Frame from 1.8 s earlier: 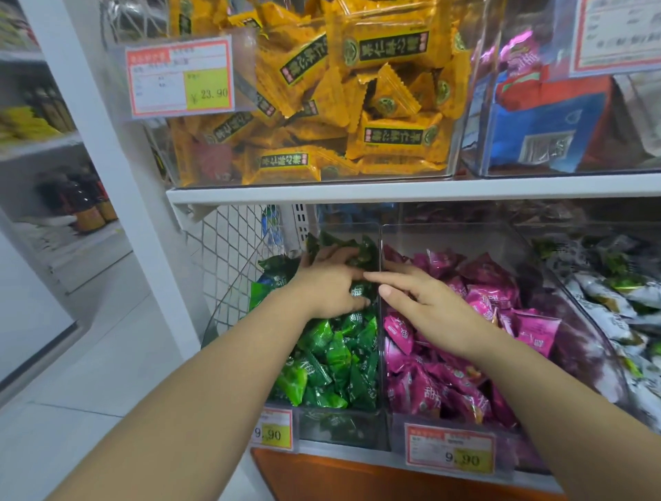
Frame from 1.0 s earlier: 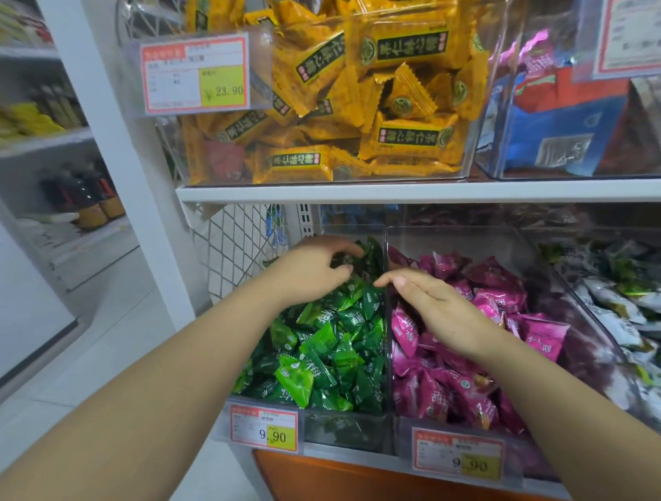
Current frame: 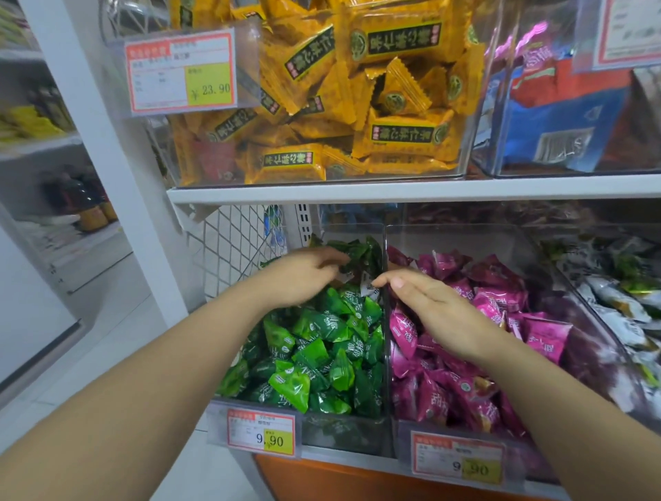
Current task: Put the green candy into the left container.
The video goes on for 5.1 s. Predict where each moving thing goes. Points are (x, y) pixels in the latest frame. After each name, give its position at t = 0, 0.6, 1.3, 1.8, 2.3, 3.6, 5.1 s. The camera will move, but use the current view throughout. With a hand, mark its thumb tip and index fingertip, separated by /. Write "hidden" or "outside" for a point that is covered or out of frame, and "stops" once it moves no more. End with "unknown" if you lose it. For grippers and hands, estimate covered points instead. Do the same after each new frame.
white candy packet: (342, 277) (341, 261) (359, 280) (363, 286) (358, 275) hidden hidden
left hand: (341, 266)/(352, 255) (339, 233)/(347, 239) (380, 300)/(379, 278) (376, 306)/(378, 285) (378, 290)/(375, 265) outside (177, 313)/(164, 307)
right hand: (392, 277)/(367, 281) (391, 276)/(366, 281) (391, 279)/(368, 282) (396, 275)/(368, 279) (396, 276)/(370, 267) outside (311, 283)/(300, 270)

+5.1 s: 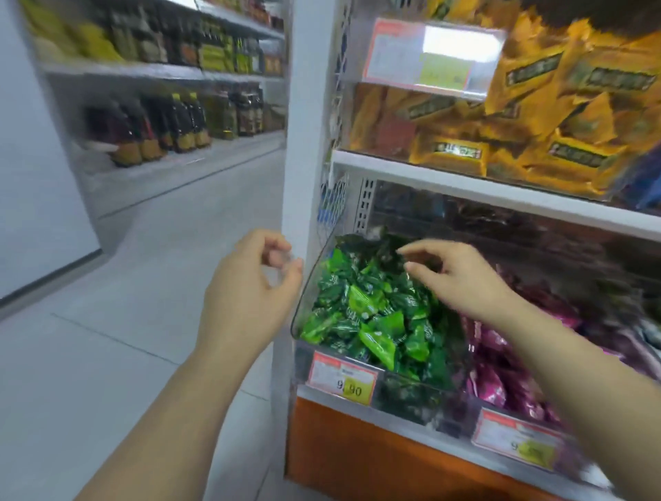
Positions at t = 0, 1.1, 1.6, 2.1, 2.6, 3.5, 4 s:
white candy packet: hidden hidden hidden hidden (337, 270) (347, 273) (343, 245)
left hand: (300, 258)/(291, 251) (317, 283)/(305, 257) (315, 282)/(299, 252) (313, 283)/(295, 250) (313, 283)/(299, 255) (313, 282)/(297, 249) (317, 248)/(309, 236)
right hand: (403, 263)/(392, 250) (390, 290)/(383, 297) (356, 299)/(352, 283) (400, 285)/(391, 266) (343, 292)/(329, 281) (353, 279)/(344, 279) (355, 243)/(362, 240)

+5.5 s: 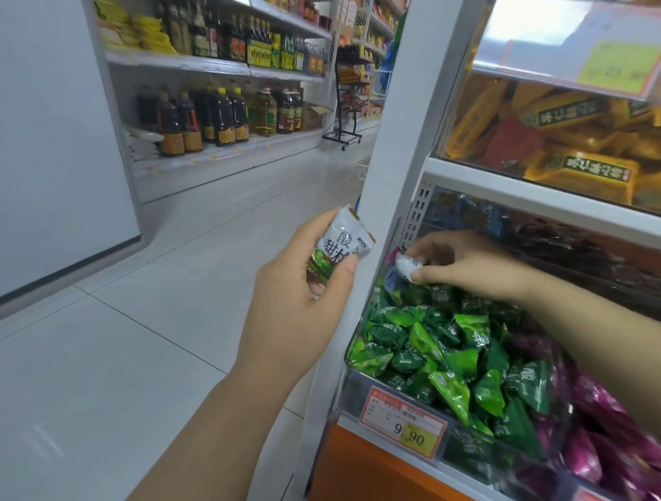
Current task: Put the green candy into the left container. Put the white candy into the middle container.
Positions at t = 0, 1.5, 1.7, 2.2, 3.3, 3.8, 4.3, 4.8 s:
white candy packet: (338, 248) (408, 292) (422, 290) outside hidden hidden hidden hidden
white candy packet: (408, 268) (429, 327) (443, 328) outside hidden hidden hidden hidden
white candy packet: hidden (429, 256) (453, 263) outside hidden hidden hidden hidden
left hand: (354, 255)/(361, 211) (440, 314)/(418, 266) (455, 310)/(430, 254) outside outside outside outside outside
right hand: (408, 274)/(404, 256) (438, 251)/(438, 251) (468, 262)/(467, 257) outside outside outside outside outside

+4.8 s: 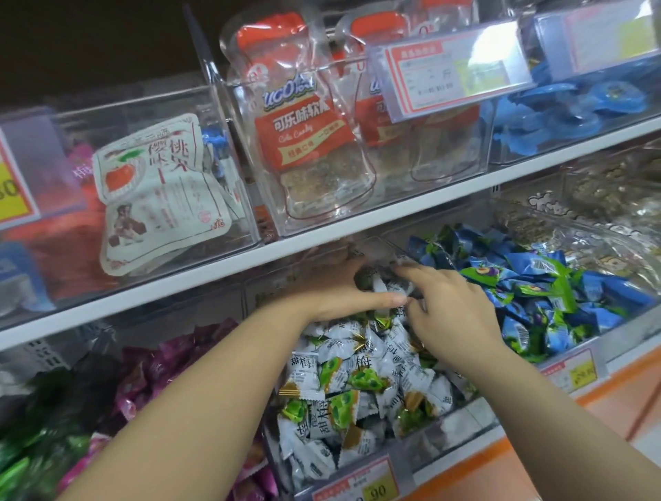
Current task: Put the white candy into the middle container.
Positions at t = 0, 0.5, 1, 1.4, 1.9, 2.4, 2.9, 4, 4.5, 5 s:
white candy packet: hidden hidden hidden hidden hidden hidden hidden outside outside (94, 419)
left hand: (406, 298)/(381, 253) (409, 288)/(378, 238) (384, 318)/(371, 274) (335, 370)/(329, 311) (307, 376)/(316, 320) outside outside outside outside outside
right hand: (407, 288)/(393, 251) (419, 284)/(404, 249) (390, 281)/(374, 263) (364, 323)/(349, 298) (359, 316)/(345, 288) (15, 482)/(1, 477) outside outside outside (114, 446)/(90, 434)

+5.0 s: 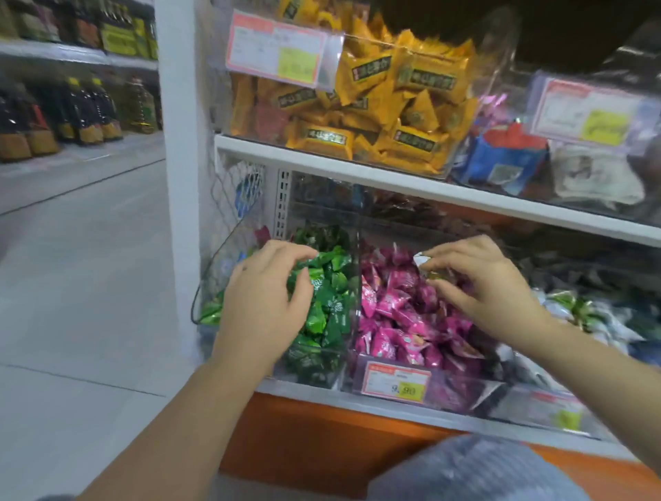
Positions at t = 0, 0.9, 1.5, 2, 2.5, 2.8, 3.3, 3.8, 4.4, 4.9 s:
pink candy packet: hidden hidden hidden (273, 238) (273, 238) (282, 238) (246, 242) (205, 259) (174, 256) (223, 259)
pink candy packet: (262, 236) (262, 236) (262, 236) (262, 236) (262, 236) (262, 236) (262, 236) (262, 236) (265, 236) (281, 231)
left hand: (304, 271)/(314, 253) (366, 297)/(371, 284) (193, 271)/(210, 260) (150, 241)/(162, 234) (164, 240)/(183, 233) (166, 238)/(185, 231) (174, 229)/(185, 219) (230, 254)/(227, 234) (198, 256)/(203, 236) (251, 259)/(244, 236)
right hand: (429, 287)/(422, 273) (543, 308)/(537, 279) (288, 252)/(282, 243) (270, 266)/(265, 255) (267, 223)/(263, 222) (277, 246)/(278, 244) (263, 243)/(258, 235) (229, 264)/(217, 250) (250, 252)/(261, 243) (276, 231)/(268, 210)

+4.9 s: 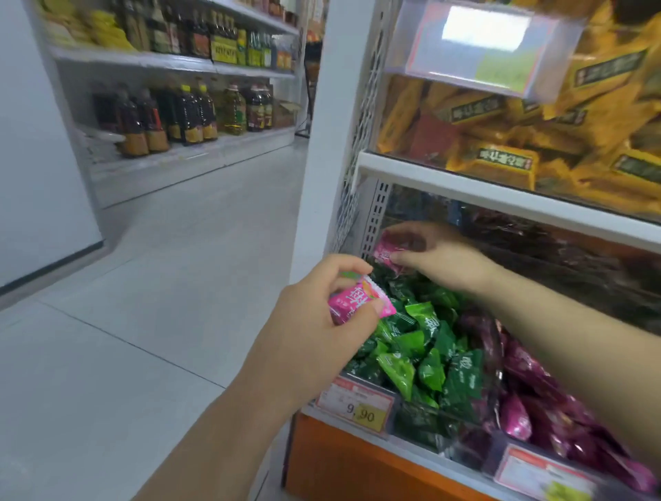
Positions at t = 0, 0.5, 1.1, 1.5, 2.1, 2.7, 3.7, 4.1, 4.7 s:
pink candy packet: (359, 300) (571, 356) hidden hidden hidden hidden hidden hidden hidden
pink candy packet: (389, 254) outside hidden hidden hidden hidden hidden hidden hidden
blue and green candy packet: (340, 284) (340, 284) (340, 284) (340, 284) (339, 290) (347, 258) (290, 238) (326, 254) (598, 393)
blue and green candy packet: hidden hidden hidden hidden hidden hidden (351, 277) (396, 260) outside
left hand: (388, 300)/(383, 273) (582, 367)/(589, 345) (495, 331)/(495, 319) (320, 290)/(338, 278) (305, 268)/(320, 269) (361, 280)/(359, 231) (303, 246)/(294, 217) (346, 263)/(343, 238) (601, 423)/(646, 387)
right hand: (388, 255)/(379, 231) (658, 353)/outside (544, 330)/(534, 323) (378, 264)/(372, 251) (333, 296)/(341, 290) (364, 251)/(367, 259) (345, 280)/(350, 268) (393, 256)/(403, 254) outside

